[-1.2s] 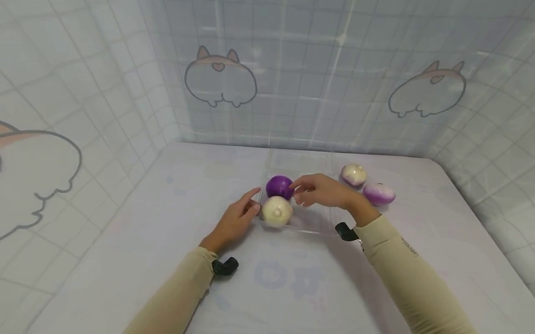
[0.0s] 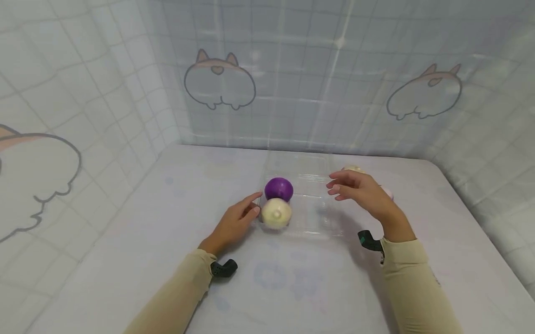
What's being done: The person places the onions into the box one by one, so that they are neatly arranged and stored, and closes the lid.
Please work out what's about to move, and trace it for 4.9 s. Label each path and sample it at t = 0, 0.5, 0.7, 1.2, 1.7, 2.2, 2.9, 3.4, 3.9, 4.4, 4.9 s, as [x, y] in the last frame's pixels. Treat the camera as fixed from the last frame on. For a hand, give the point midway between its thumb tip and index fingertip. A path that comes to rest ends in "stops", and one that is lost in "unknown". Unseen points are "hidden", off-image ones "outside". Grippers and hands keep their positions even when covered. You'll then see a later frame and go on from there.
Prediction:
right hand: [325, 184] [354, 179] [365, 177] [388, 176] [394, 180] [390, 186] [381, 191] [380, 192] [394, 188] [398, 185] [401, 182]

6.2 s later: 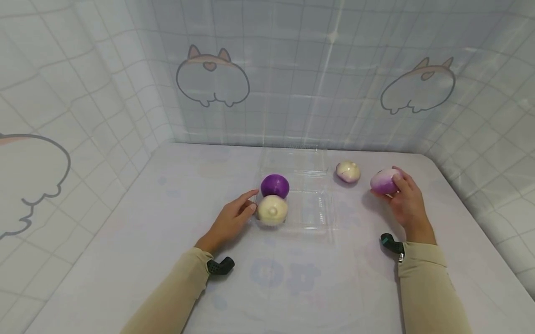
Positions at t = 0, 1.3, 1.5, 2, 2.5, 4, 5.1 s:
light purple onion: [385, 182] [361, 178] [358, 176] [348, 175] [338, 176] [322, 177] [309, 181]
right hand: [389, 172] [361, 164] [357, 165] [351, 166] [336, 167] [318, 173] [301, 175]

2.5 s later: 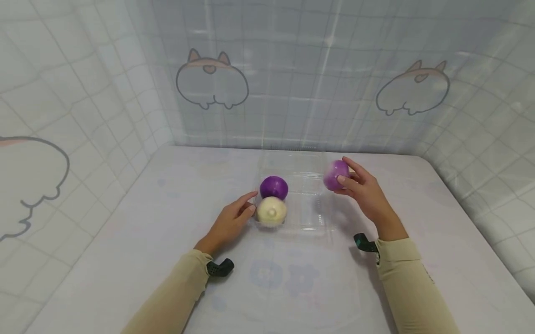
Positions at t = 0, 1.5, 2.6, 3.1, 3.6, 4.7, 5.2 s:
light purple onion: [337, 176] [321, 178] [308, 182] [306, 182] [303, 190] [299, 193] [299, 194]
right hand: [335, 168] [317, 174] [300, 176] [299, 178] [295, 188] [293, 192] [294, 194]

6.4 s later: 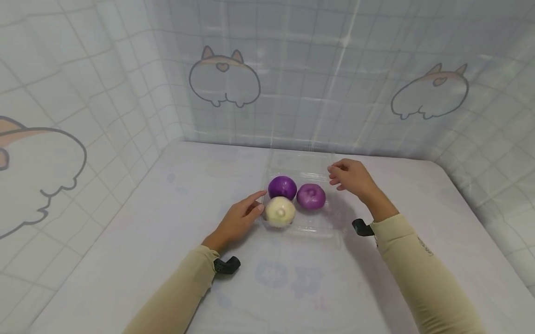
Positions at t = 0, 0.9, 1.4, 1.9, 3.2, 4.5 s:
right hand: [322, 169] [342, 170] [358, 169] [367, 171] [356, 173] [366, 175]

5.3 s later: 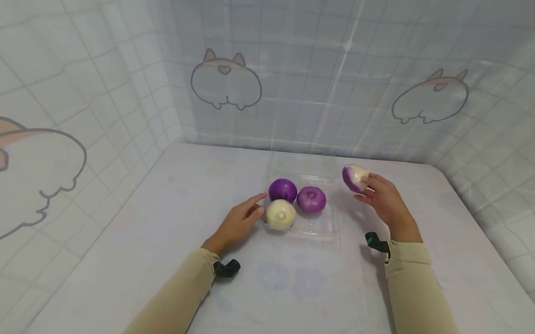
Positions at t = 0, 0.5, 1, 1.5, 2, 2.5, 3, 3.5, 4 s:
white and purple onion: [355, 179] [345, 180] [336, 190] [329, 200] [324, 205] [322, 210] [317, 214] [317, 217] [313, 217]
right hand: [356, 175] [346, 177] [336, 188] [328, 198] [319, 203] [317, 209] [312, 212] [311, 215] [308, 217]

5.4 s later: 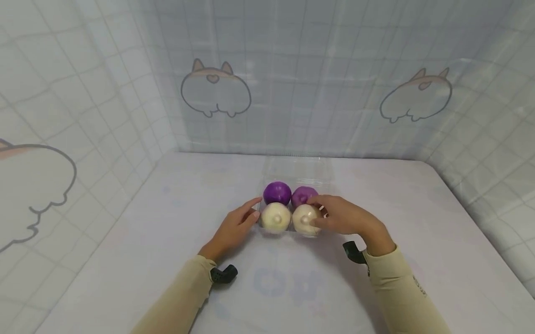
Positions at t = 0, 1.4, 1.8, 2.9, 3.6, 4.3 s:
clear plastic box's hinged lid: [297, 170] [297, 170] [297, 170] [297, 170] [300, 165] [301, 153]
left hand: [253, 207] [253, 207] [252, 206] [252, 175] [258, 170] [257, 165]
right hand: [302, 216] [309, 206] [319, 194] [330, 175] stops

